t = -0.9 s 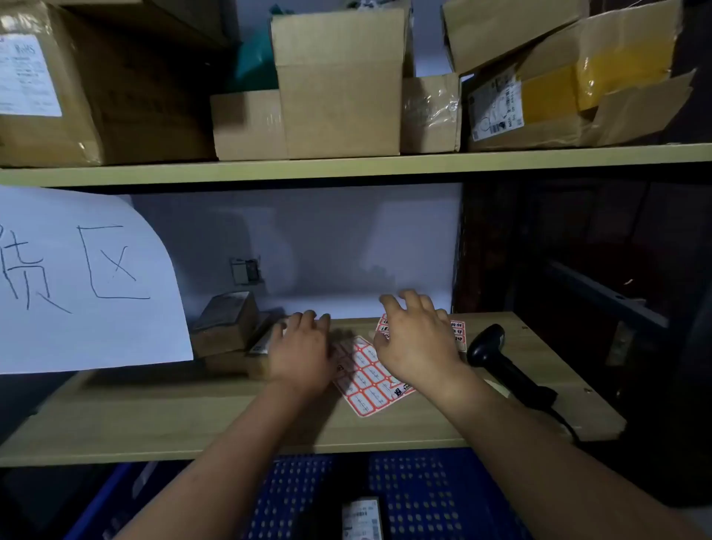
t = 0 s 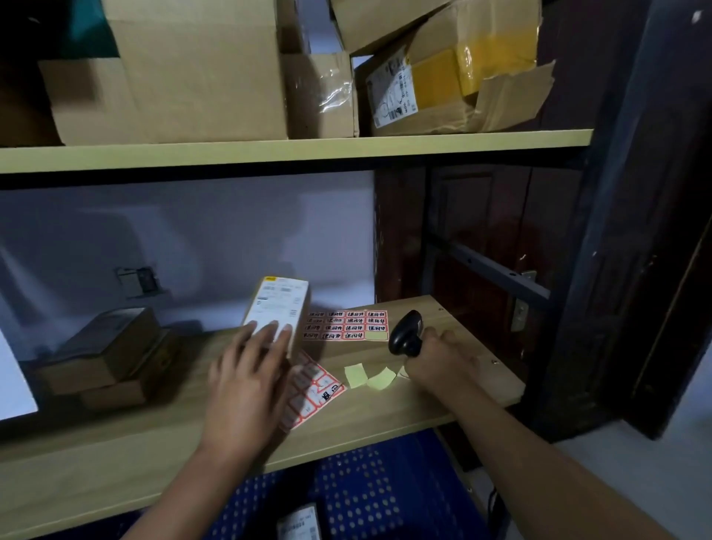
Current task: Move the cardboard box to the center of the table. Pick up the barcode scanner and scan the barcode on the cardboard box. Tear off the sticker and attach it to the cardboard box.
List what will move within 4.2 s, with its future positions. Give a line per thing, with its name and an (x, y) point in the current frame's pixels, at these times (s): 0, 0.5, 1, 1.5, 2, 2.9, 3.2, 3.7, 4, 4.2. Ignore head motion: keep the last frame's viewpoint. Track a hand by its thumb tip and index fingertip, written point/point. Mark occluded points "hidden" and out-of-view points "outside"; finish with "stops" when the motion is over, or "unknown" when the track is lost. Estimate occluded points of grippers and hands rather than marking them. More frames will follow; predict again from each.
small cardboard box with white shipping label: (275, 315) (337, 293) (311, 286) (301, 291) (283, 325) (242, 370) (265, 371) stops
black handheld barcode scanner: (414, 341) (416, 289) (362, 280) (374, 288) (405, 333) (428, 350) stops
left hand: (292, 368)/(280, 332) (342, 373)/(343, 319) (337, 369)/(327, 310) (324, 373)/(315, 314) (297, 391)/(294, 348) (266, 430)/(252, 393) (286, 432)/(274, 391) (288, 427)/(279, 386) stops
right hand: (411, 363)/(424, 343) (408, 286)/(398, 298) (359, 260)/(345, 297) (366, 271)/(361, 296) (403, 350)/(413, 319) (325, 381)/(333, 378) (332, 388)/(334, 378) (330, 395)/(334, 387) (340, 388)/(334, 393) (339, 381)/(336, 386)

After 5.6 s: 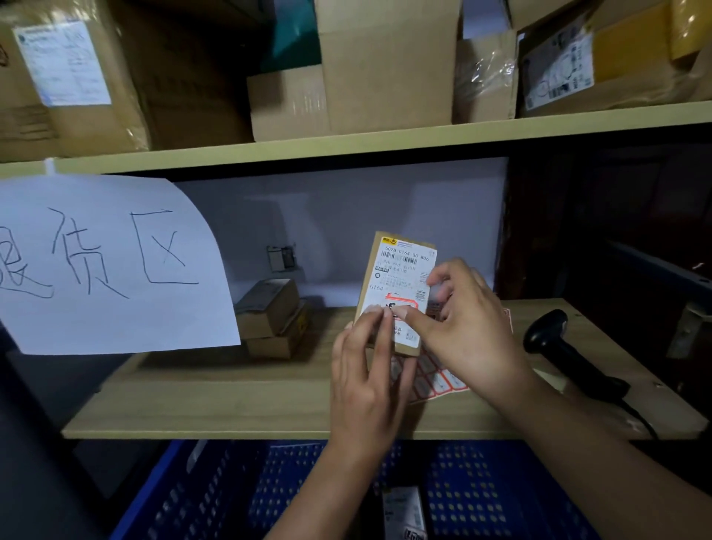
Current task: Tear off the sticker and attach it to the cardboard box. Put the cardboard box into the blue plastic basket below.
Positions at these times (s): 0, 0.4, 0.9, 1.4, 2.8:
small cardboard box with white shipping label: (396, 292) (390, 297) (395, 318) (392, 327) (405, 510)
red-bordered sticker with handwriting: (400, 306) (391, 311) (394, 337) (392, 341) hidden
left hand: (404, 356)/(381, 315) (405, 361)/(370, 317) (403, 382)/(385, 339) (402, 392)/(385, 348) (400, 502)/(395, 498)
right hand: (399, 309)/(428, 286) (396, 312)/(416, 295) (385, 321)/(389, 312) (401, 334)/(439, 290) (408, 515)/(405, 519)

